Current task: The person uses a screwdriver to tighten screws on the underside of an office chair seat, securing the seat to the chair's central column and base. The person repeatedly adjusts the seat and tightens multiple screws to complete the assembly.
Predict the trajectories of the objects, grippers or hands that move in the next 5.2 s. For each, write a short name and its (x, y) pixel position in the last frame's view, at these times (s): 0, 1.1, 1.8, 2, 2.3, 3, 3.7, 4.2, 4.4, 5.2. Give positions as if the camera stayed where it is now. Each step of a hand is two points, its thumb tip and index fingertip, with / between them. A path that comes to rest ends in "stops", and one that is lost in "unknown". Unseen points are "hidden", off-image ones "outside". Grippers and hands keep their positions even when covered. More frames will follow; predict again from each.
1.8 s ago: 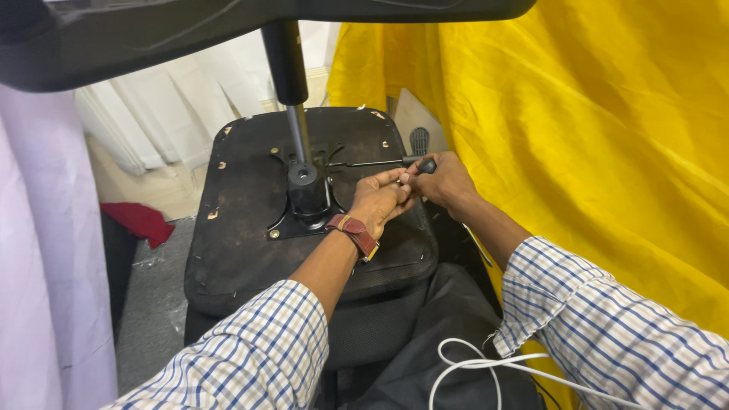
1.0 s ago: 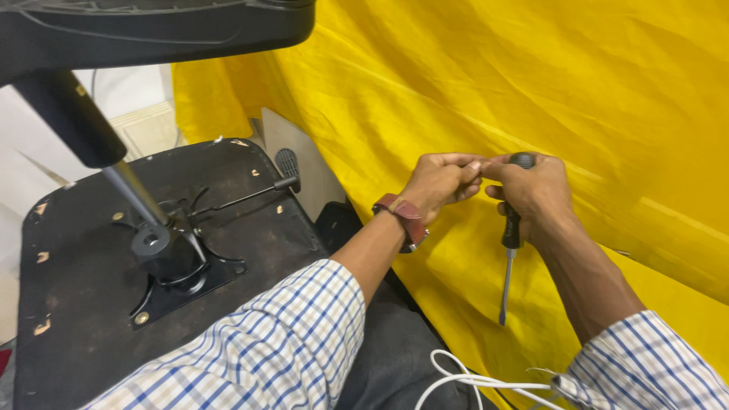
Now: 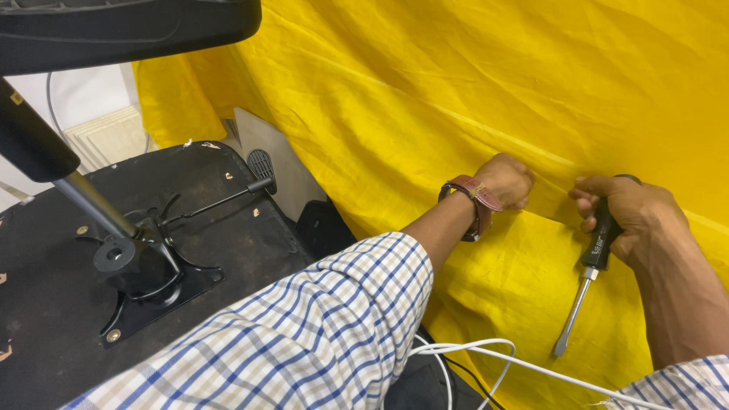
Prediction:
black-handled screwdriver: (595, 262) (498, 255) (320, 273) (287, 276) (280, 277) (215, 290) (220, 288) (213, 296) (210, 298) (268, 269)
black office chair seat with column and base: (128, 269) (128, 269) (128, 269) (128, 269) (128, 269) (119, 277) (117, 278) (114, 275) (112, 274) (118, 279)
left hand: (527, 183)/(529, 187) (476, 189)/(471, 194) (274, 241)/(274, 233) (234, 261)/(232, 249) (189, 285)/(189, 271) (117, 323)/(77, 313) (127, 325)/(86, 324) (121, 320)/(79, 312) (113, 321)/(74, 309) (131, 322)/(84, 321)
right hand: (590, 182)/(581, 184) (468, 183)/(468, 188) (249, 244)/(254, 243) (213, 270)/(217, 256) (199, 299)/(204, 262) (222, 329)/(201, 276) (218, 323)/(201, 279) (216, 326)/(192, 279) (214, 326)/(187, 279) (214, 318)/(190, 283)

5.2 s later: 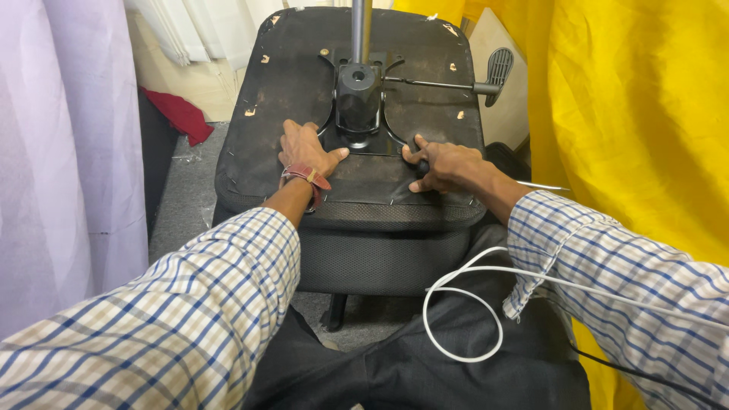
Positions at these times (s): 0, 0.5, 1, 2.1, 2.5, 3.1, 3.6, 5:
black-handled screwdriver: (478, 177) (502, 163) (513, 144) (479, 178) (484, 153) (473, 134) hidden hidden
black office chair seat with column and base: (355, 112) (357, 114) (352, 113) (336, 115) (322, 114) (294, 134) (287, 141) (280, 135)
left hand: (346, 154)/(316, 133) (352, 158)/(323, 144) (353, 171)/(337, 157) (344, 179)/(319, 139) (360, 187)/(322, 138) (345, 227)/(329, 157) (335, 241)/(317, 168) (373, 214)/(342, 157)
right hand: (410, 191)/(401, 149) (421, 187)/(407, 152) (440, 174)/(420, 139) (395, 218)/(373, 154) (418, 198)/(383, 142) (405, 177)/(380, 136) (367, 225)/(370, 146) (396, 194)/(372, 133)

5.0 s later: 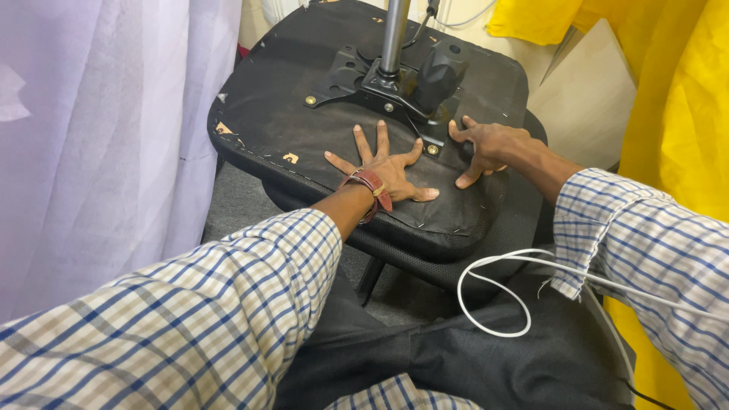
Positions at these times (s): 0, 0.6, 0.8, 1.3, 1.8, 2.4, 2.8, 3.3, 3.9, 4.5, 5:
black-handled screwdriver: hidden (557, 147) (573, 143) (551, 112) (553, 104) (525, 55) (518, 82) (499, 76) (514, 75) (508, 73) (501, 79)
left hand: (441, 200)/(421, 144) (456, 185)/(431, 135) (463, 182)/(435, 133) (483, 169)/(447, 125) (491, 153)/(445, 112) (484, 170)/(450, 120) (477, 183)/(449, 123) (474, 192)/(453, 127) (447, 209)/(443, 146) (454, 153)/(453, 129) (453, 159)/(451, 129)
right hand: (463, 190)/(451, 131) (474, 177)/(456, 119) (480, 174)/(458, 114) (492, 156)/(454, 111) (487, 143)/(454, 112) (486, 72)/(493, 49) (521, 16)/(536, 11) (511, 37)/(536, 6) (523, 48)/(550, 26) (520, 50)/(537, 24) (511, 57)/(527, 32)

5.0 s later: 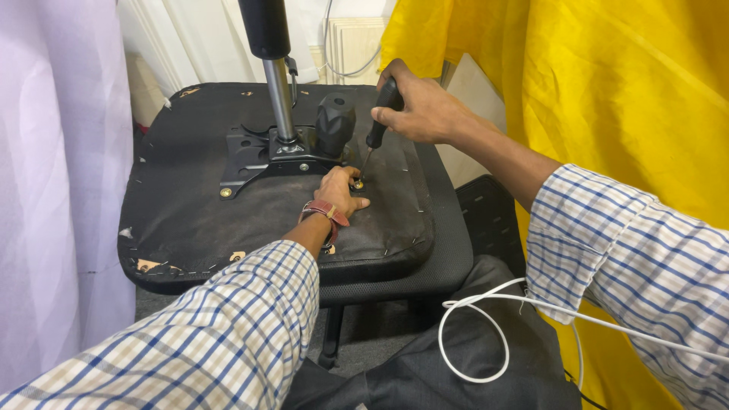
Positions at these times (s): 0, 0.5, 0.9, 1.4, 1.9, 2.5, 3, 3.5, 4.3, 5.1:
black-handled screwdriver: (377, 133) (373, 136) (372, 143) (363, 149) (364, 150) (365, 146) (365, 143) (367, 143) (367, 136) (370, 133)
left hand: (366, 205)/(357, 175) (364, 199)/(358, 177) (366, 195)/(361, 179) (369, 185)/(363, 184) (368, 187)/(365, 175) (367, 187)/(365, 178) (366, 185)/(363, 175) (372, 179)/(365, 171) (375, 177)/(361, 167) (370, 168)/(370, 162)
right hand: (378, 114)/(388, 87) (374, 122)/(383, 92) (374, 139)/(384, 106) (350, 138)/(369, 118) (359, 140)/(383, 127) (363, 140)/(373, 114) (371, 144)/(364, 122) (386, 143)/(362, 120) (380, 121)/(367, 104) (360, 87)/(400, 94)

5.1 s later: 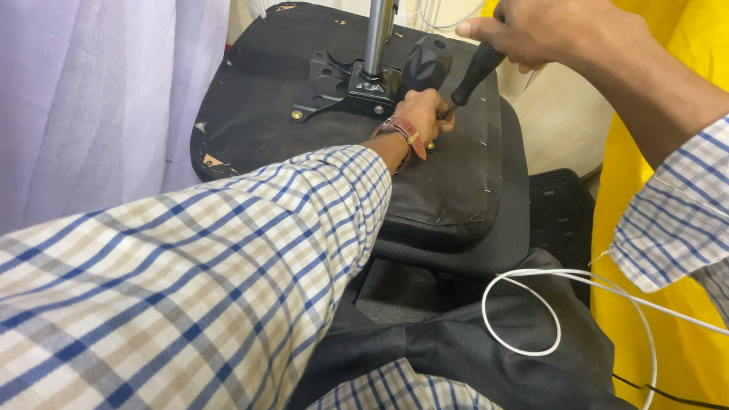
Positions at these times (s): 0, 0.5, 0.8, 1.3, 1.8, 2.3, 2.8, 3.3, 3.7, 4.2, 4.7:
black-handled screwdriver: (466, 88) (465, 82) (472, 75) (479, 76) (478, 79) (474, 74) (465, 78) (468, 75) (471, 72) (476, 82) (474, 79)
left hand: (447, 129)/(449, 123) (478, 106)/(476, 64) (484, 99)/(479, 81) (492, 97)/(488, 76) (482, 117)/(460, 89) (481, 93)/(482, 71) (482, 108)/(453, 84) (474, 112)/(455, 89) (478, 94)/(472, 70) (488, 112)/(460, 87) (479, 97)/(475, 74)
right hand: (473, 30)/(512, 47) (486, 64)/(469, 34) (478, 50)/(497, 15) (517, 64)/(497, 47) (488, 33)/(523, 36) (507, 45)/(480, 27) (472, 40)/(503, 22) unknown

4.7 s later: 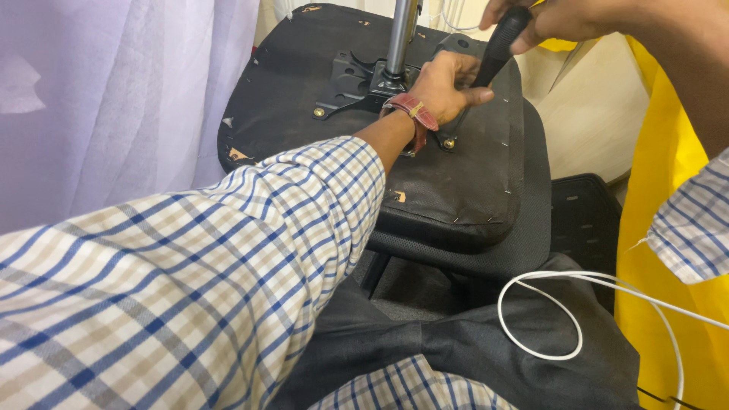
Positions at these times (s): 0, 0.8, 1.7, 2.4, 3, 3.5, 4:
left hand: (489, 95)/(485, 71) (496, 96)/(487, 72) (489, 107)/(469, 85) (493, 108)/(464, 87) (482, 96)/(477, 71) (483, 102)/(476, 74) (487, 111)/(468, 89)
right hand: (513, 42)/(515, 18) (494, 49)/(484, 19) (492, 28)/(532, 11) (497, 22)/(535, 13) (512, 38)/(505, 19) (482, 36)/(502, 14) (489, 26)/(523, 22)

